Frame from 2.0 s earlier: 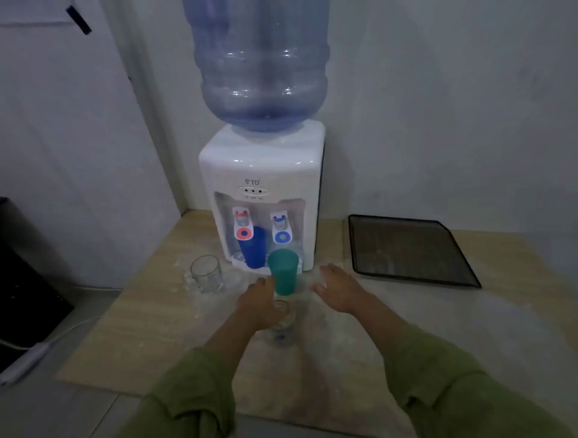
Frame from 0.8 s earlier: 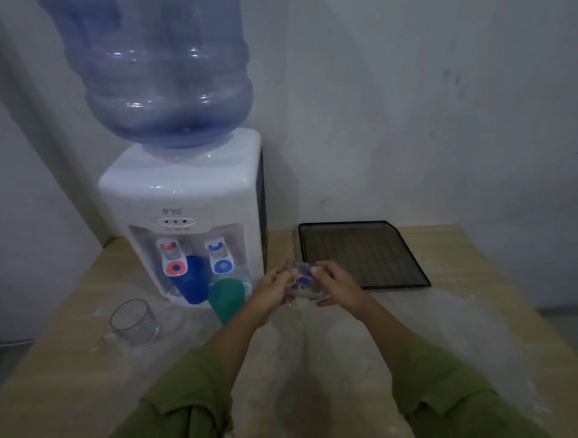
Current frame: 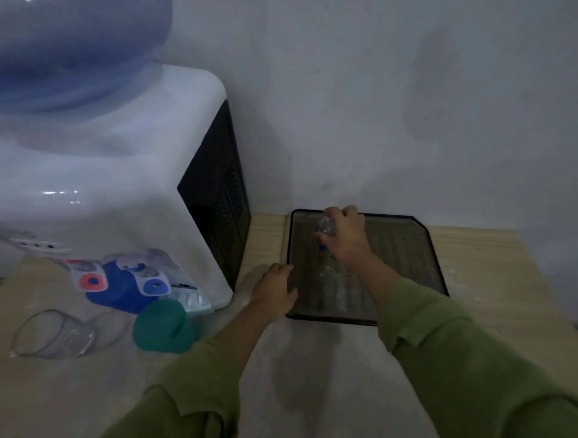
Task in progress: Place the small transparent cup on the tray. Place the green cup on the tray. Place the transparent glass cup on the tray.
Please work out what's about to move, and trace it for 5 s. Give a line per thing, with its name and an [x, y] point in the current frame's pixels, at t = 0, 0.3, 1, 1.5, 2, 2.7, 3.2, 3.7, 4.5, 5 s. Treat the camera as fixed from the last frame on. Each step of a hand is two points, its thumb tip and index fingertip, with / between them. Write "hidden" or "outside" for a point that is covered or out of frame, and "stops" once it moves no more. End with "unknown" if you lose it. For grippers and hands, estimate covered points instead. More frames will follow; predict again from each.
green plastic cup: [165, 328] [165, 328] [165, 328] [165, 328] [171, 324] [306, 286] [319, 281] [317, 282] [324, 278] [324, 278]
left hand: [294, 287]/[291, 263] [290, 285]/[292, 263] [251, 371]/[257, 337] [136, 407]/[128, 366] [140, 410]/[134, 368] [237, 378]/[235, 335] [242, 376]/[236, 333] [239, 388]/[235, 334] [47, 371]/[14, 335] [73, 350]/[39, 314]
right hand: [318, 234]/[326, 214] [313, 234]/[321, 211] [293, 272]/[308, 245] [167, 382]/[201, 323] [150, 355]/[189, 314] [296, 315]/[329, 284] [312, 287]/[332, 255] [307, 287]/[334, 246] [177, 378]/[194, 337] [176, 376]/[194, 335]

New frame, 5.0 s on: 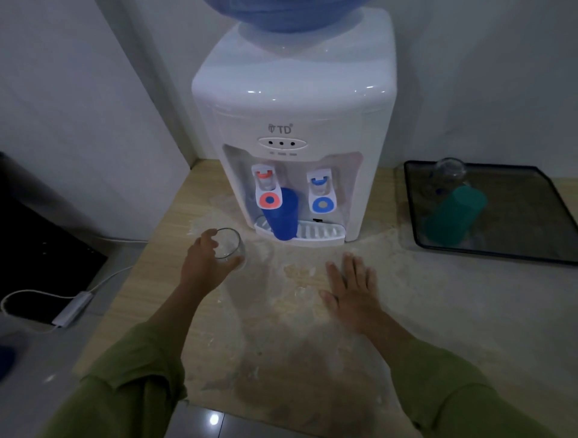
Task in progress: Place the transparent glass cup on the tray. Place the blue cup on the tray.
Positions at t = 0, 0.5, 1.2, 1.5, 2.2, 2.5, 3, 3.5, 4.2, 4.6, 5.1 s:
transparent glass mug: [226, 247] [302, 265] [445, 271] [518, 263] [517, 193] [512, 186] [521, 188] stops
blue plastic cup: [283, 215] [283, 215] [283, 215] [283, 215] [283, 215] [283, 215] [283, 215] [283, 215] [283, 215] [280, 212] [284, 243]
left hand: [247, 258]/[215, 231] [302, 269]/[279, 256] [453, 300]/[437, 261] [523, 291]/[497, 261] [535, 215]/[503, 191] [529, 205]/[500, 180] [533, 210]/[497, 180] [535, 247]/[516, 215] [302, 251]/[270, 241] [301, 225]/[274, 204] [307, 244]/[270, 239]
right hand: [322, 290]/[331, 260] [332, 259]/[323, 262] [452, 267]/[456, 257] [544, 232]/[528, 237] [544, 247]/[552, 225] [540, 247]/[550, 225] [541, 247]/[548, 226] [543, 260]/[553, 252] [423, 308]/[437, 279] stops

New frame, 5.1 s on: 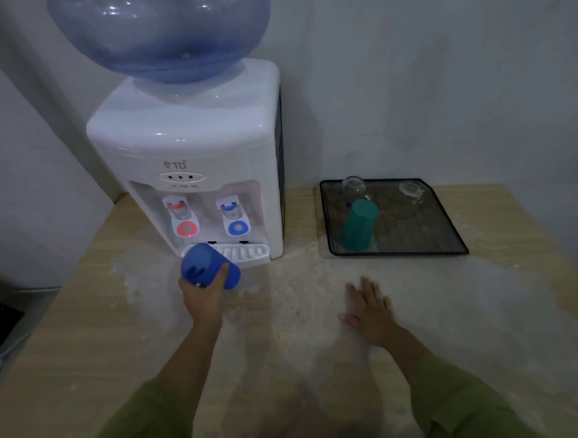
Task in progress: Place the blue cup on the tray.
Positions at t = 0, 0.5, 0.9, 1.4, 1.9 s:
blue plastic cup: [210, 267] [317, 268] [387, 249] [423, 232] [413, 232]
left hand: [227, 266]/[193, 265] [330, 263]/[300, 259] [392, 249]/[373, 242] [379, 275]/[344, 243] [381, 279]/[345, 245]
right hand: [341, 311]/[352, 281] [340, 283]/[350, 253] [400, 263]/[407, 238] [431, 237]/[440, 212] [416, 230]/[423, 203]

